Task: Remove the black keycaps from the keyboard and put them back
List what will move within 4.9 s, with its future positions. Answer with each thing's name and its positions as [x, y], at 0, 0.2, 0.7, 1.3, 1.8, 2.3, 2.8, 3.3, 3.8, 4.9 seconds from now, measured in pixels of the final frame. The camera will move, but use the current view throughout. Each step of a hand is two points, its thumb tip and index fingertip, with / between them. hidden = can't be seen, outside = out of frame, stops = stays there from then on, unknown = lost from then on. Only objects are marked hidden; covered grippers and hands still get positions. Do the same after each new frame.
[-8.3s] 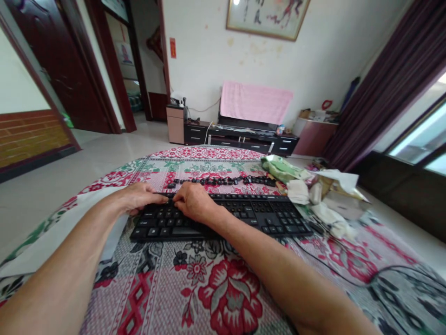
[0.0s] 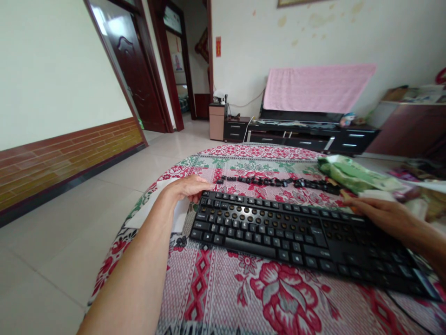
black keycap: [220, 182] [220, 182] [220, 182] [221, 181] [220, 183] [215, 188] [210, 196] [209, 200] [202, 206] [202, 209]
left hand: [213, 187]/[207, 195] [214, 187]/[207, 195] [211, 184]/[209, 185] [222, 183]/[221, 181] [220, 186]/[220, 186] [214, 190]/[214, 189] [206, 200]/[209, 199] [203, 201]/[208, 201] [196, 203]/[194, 205] [200, 208]/[197, 209]
right hand: [348, 201]/[342, 203] [348, 202]/[341, 203] [345, 205]/[338, 206] [345, 205]/[337, 207] [344, 206]/[338, 206] [340, 206]/[336, 205] [218, 196]/[211, 196] [216, 203]/[211, 204] [210, 208]/[205, 210] [209, 209]/[203, 211]

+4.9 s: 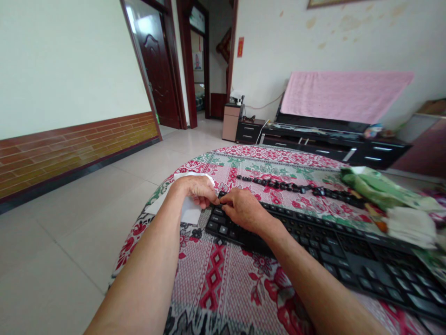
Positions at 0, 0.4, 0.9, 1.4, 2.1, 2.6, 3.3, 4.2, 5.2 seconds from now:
black keycap: [239, 177] [239, 177] [239, 177] [239, 177] [239, 177] [239, 177] [238, 178] [238, 193] [230, 205]
left hand: [217, 203]/[213, 204] [217, 203]/[214, 204] [217, 204]/[214, 205] [219, 201]/[214, 205] [218, 205]/[213, 205] [218, 204]/[214, 206] [219, 183]/[216, 187] [220, 184]/[216, 188] [223, 194]/[219, 196]
right hand: [227, 206]/[220, 207] [227, 206]/[218, 206] [229, 205]/[223, 208] [227, 206]/[224, 209] [226, 204]/[226, 209] [228, 206]/[228, 211] [239, 175]/[239, 176] [244, 195]/[233, 192] [238, 209]/[231, 211]

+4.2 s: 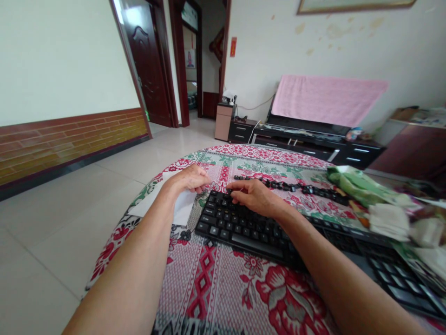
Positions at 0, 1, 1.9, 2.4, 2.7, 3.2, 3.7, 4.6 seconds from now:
black keycap: [229, 192] [221, 205] [219, 202] [218, 204] [221, 206] stops
left hand: [211, 183]/[207, 187] [214, 194]/[210, 195] [212, 199]/[208, 200] [215, 203]/[210, 202] [217, 205]/[211, 204] stops
right hand: [236, 194]/[224, 191] [229, 208]/[222, 210] [226, 202]/[222, 207] [226, 203]/[221, 208] [226, 202]/[225, 207] [229, 207]/[219, 209] stops

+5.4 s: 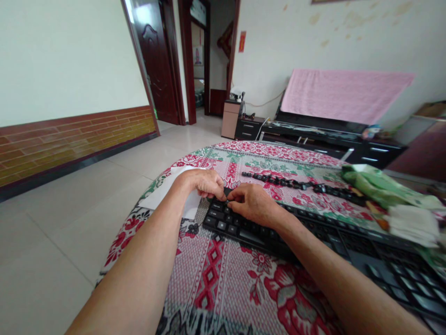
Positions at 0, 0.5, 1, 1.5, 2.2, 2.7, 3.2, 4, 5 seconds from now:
black keycap: [245, 174] [245, 174] [245, 174] [245, 174] [245, 174] [245, 174] [243, 173] [233, 201] [233, 203]
left hand: [224, 199]/[219, 199] [226, 202]/[219, 199] [228, 202]/[219, 199] [226, 201]/[219, 199] [226, 203]/[220, 199] [228, 187]/[222, 189] [227, 181]/[221, 184] [227, 184]/[222, 187] [232, 200]/[224, 198]
right hand: [234, 204]/[229, 205] [233, 205]/[227, 204] [234, 203]/[229, 205] [232, 204]/[230, 208] [232, 201]/[232, 206] [251, 176]/[246, 175] [246, 172]/[245, 172] [238, 205]/[233, 205] [236, 205]/[235, 208]

